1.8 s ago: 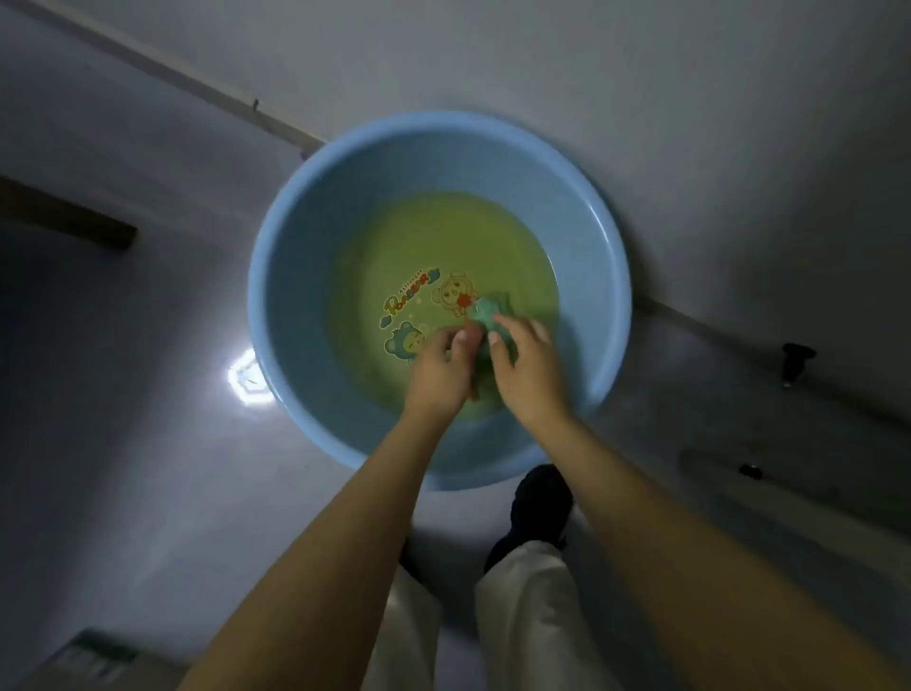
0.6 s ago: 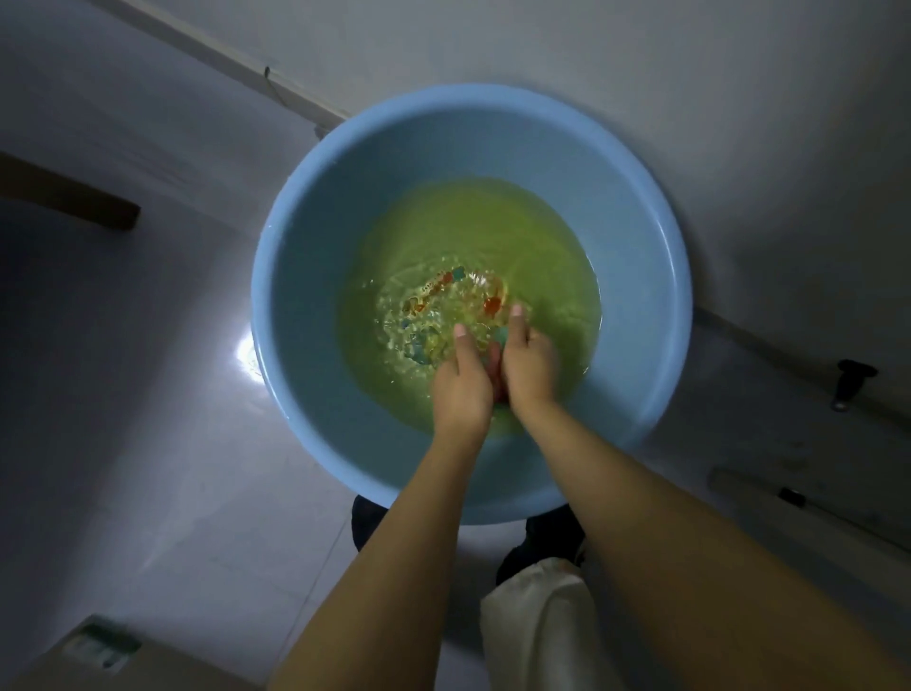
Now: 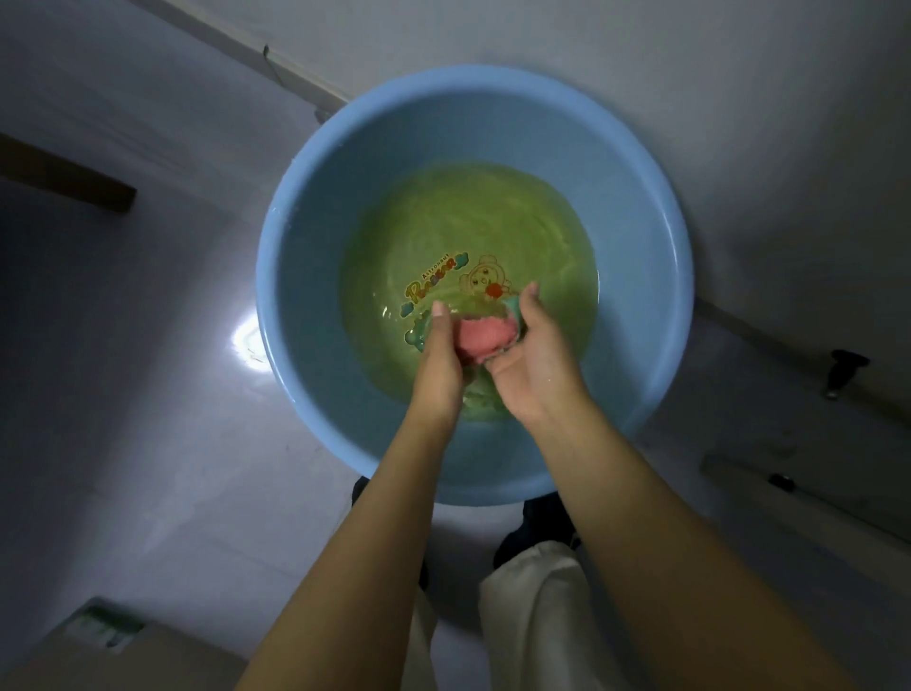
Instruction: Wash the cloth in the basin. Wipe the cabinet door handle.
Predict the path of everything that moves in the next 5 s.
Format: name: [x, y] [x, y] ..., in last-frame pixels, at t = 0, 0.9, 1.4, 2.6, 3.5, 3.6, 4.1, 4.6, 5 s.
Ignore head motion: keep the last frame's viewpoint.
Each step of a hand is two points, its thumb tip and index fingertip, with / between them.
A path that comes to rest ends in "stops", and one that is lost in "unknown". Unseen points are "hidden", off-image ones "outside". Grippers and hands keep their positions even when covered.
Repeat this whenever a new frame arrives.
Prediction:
green and pink cloth: [485, 335] [491, 325] hidden [549, 352] hidden hidden hidden hidden hidden
left hand: [440, 299]/[493, 322] [475, 281]/[527, 282] [467, 294]/[514, 338] [547, 330]/[526, 312] unknown
right hand: [526, 283]/[484, 293] [501, 292]/[473, 297] [484, 301]/[453, 338] [605, 267]/[594, 257] unknown

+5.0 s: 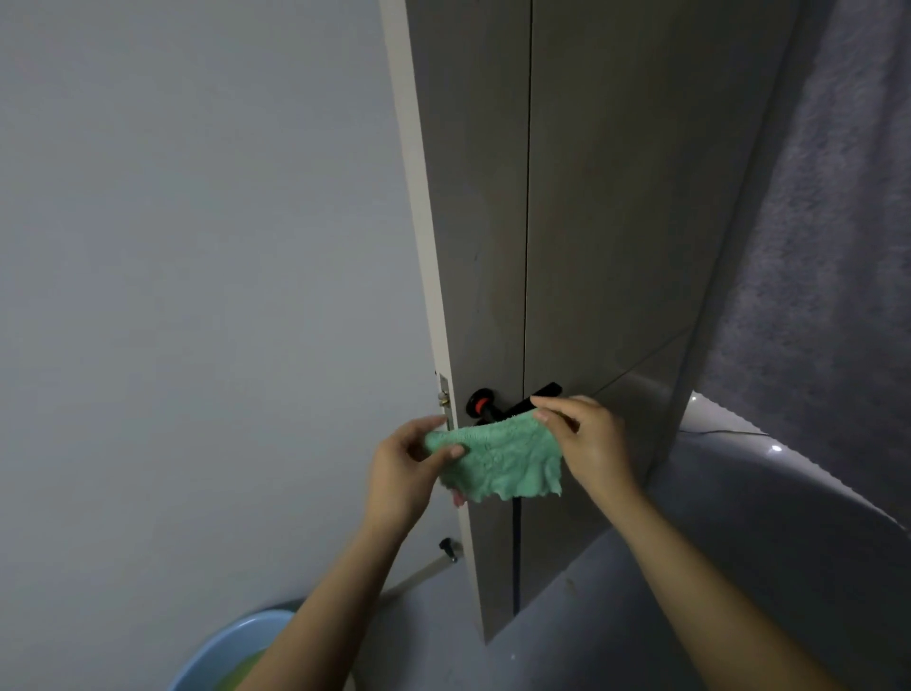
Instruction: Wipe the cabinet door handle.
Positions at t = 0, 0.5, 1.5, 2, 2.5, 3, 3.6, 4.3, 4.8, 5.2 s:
green and pink cloth: [503, 459] [528, 449] [508, 416] [516, 413] [499, 405] [515, 402] [525, 401] [509, 407] [532, 407] [543, 412]
gray door with black handles: [569, 271] [569, 271] [569, 271] [547, 275] [548, 271] [545, 264] [545, 271] [549, 271] [559, 284] [554, 290]
left hand: [461, 446]/[443, 412] [501, 418]/[494, 416] [457, 392]/[428, 382] [455, 368]/[438, 353] [450, 366]/[432, 352] [450, 363]/[435, 355] [453, 367]/[434, 357] [457, 368]/[438, 358] [458, 370]/[443, 363] [463, 378]/[451, 366]
right hand: [535, 413]/[532, 395] [554, 426]/[572, 429] [510, 397]/[509, 404] [513, 389]/[515, 408] [473, 398]/[493, 416] [495, 379]/[513, 401] [500, 380]/[522, 407] [487, 397]/[511, 422] [531, 378]/[533, 386] [567, 371]/[544, 388]

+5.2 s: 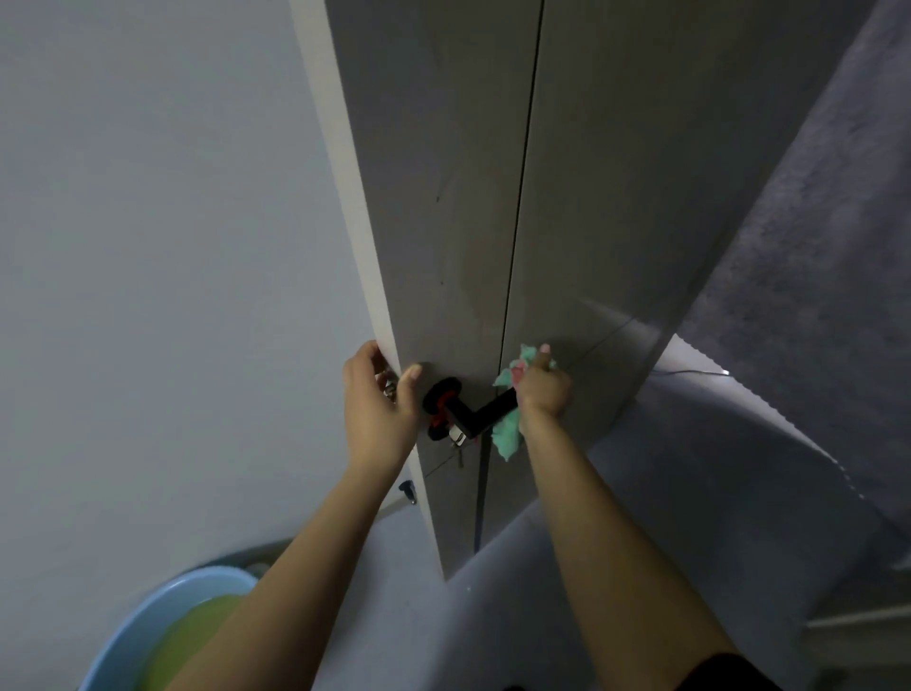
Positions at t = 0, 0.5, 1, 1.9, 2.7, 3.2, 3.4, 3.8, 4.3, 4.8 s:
green and pink cloth: [517, 398] [527, 414] [510, 460] [706, 591] outside outside outside outside outside outside
gray door with black handles: [548, 242] [551, 265] [565, 277] [771, 345] outside outside outside outside outside outside
left hand: [413, 365]/[396, 346] [443, 386]/[418, 367] [473, 409]/[435, 393] [705, 572]/[647, 548] [861, 607]/[867, 577] [879, 508]/[895, 497] [903, 492]/[907, 496] outside [878, 479]/[888, 487] [883, 465]/[895, 480]
right hand: [553, 348]/[522, 365] [553, 382]/[520, 391] [545, 430]/[521, 438] [760, 544]/[713, 557] outside outside outside outside [877, 487]/[907, 502] [896, 495]/outside

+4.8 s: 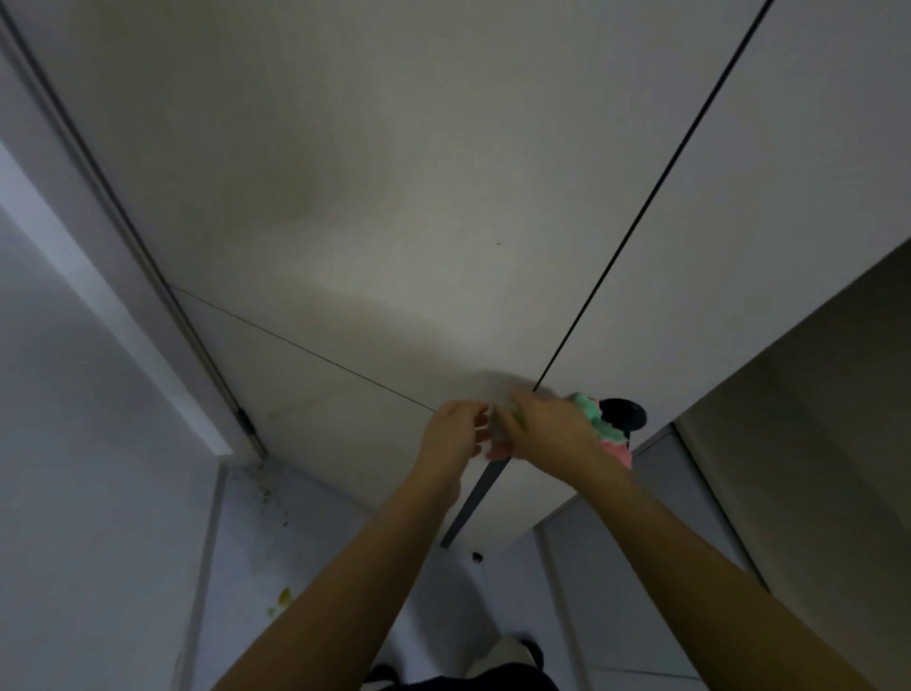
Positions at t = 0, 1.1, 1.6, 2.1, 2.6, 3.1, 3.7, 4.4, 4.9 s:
green and pink cloth: [587, 427] [596, 447] [595, 461] [569, 465] [562, 469] [631, 509] [648, 677] outside outside
gray door with black handles: [448, 235] [499, 248] [488, 257] [486, 252] [483, 252] [481, 265] [481, 372] outside hidden
left hand: [477, 404]/[489, 405] [509, 406]/[521, 416] [512, 404]/[521, 412] [510, 406]/[518, 416] [506, 406]/[516, 418] [494, 423]/[511, 438] [407, 571]/[411, 551] outside unknown
right hand: [497, 414]/[512, 417] [573, 432]/[586, 416] [629, 426]/[593, 451] [611, 432]/[579, 446] [598, 428]/[577, 443] [642, 481]/[623, 494] outside/[634, 620] outside outside

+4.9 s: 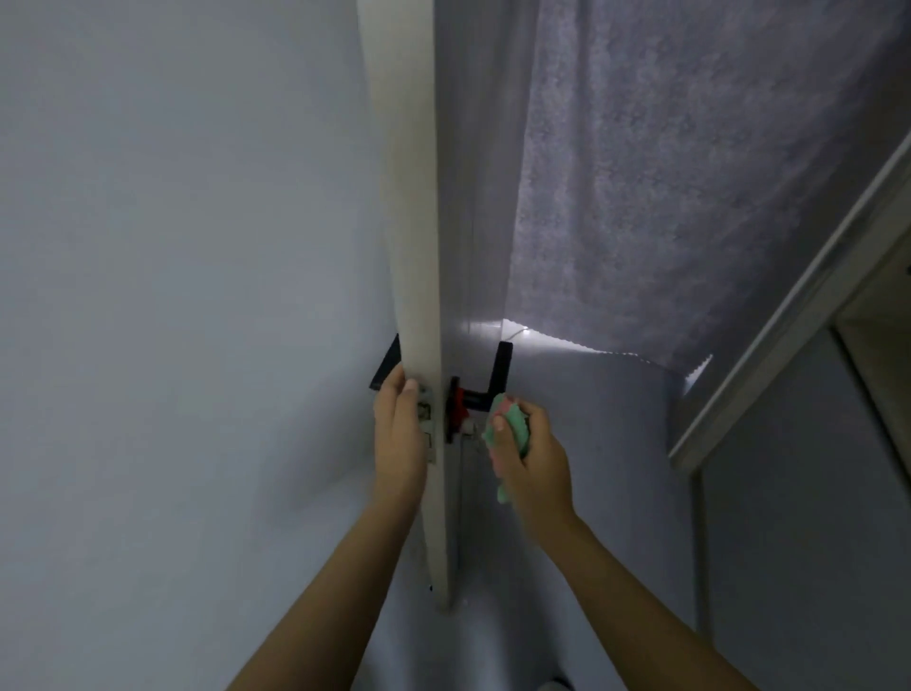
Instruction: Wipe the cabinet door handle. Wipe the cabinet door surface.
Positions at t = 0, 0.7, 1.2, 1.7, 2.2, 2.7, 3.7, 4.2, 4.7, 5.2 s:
green and pink cloth: [508, 430] [469, 389] [514, 336] [497, 185] outside outside outside hidden hidden hidden
gray door with black handles: [448, 264] [451, 198] [473, 172] [473, 172] [473, 172] [473, 172] outside outside outside outside
left hand: [412, 380]/[418, 358] [367, 357]/[358, 346] [500, 326]/[502, 326] [473, 114]/[481, 118] outside outside unknown
right hand: [498, 419]/[501, 405] [463, 349]/[442, 355] [500, 316]/[486, 299] [494, 143]/[520, 107] outside outside outside unknown

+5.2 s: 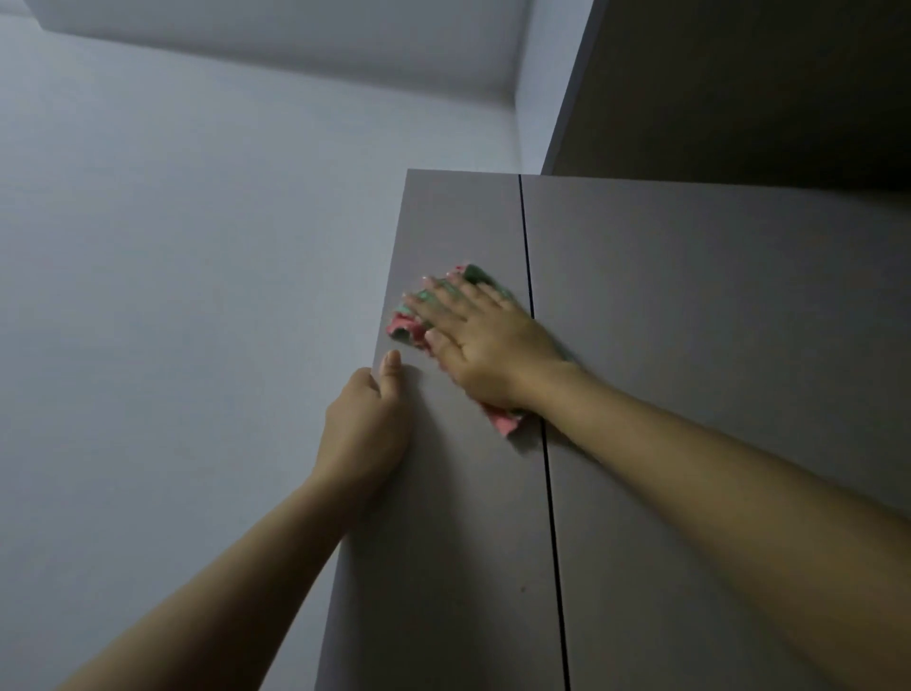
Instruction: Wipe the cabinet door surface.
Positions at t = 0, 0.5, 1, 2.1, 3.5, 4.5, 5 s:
green and pink cloth: [463, 335] [555, 367] [659, 353] [866, 455] outside outside outside
gray door with black handles: [633, 435] [637, 443] [652, 481] stops
left hand: [388, 345]/[393, 385] [391, 350]/[390, 394] [427, 391]/[397, 336] [814, 412]/[742, 365] outside/[861, 375] outside/[850, 379] outside
right hand: [425, 325]/[407, 280] [522, 350]/[506, 306] [617, 327]/[625, 290] [843, 454]/[786, 405] outside outside outside

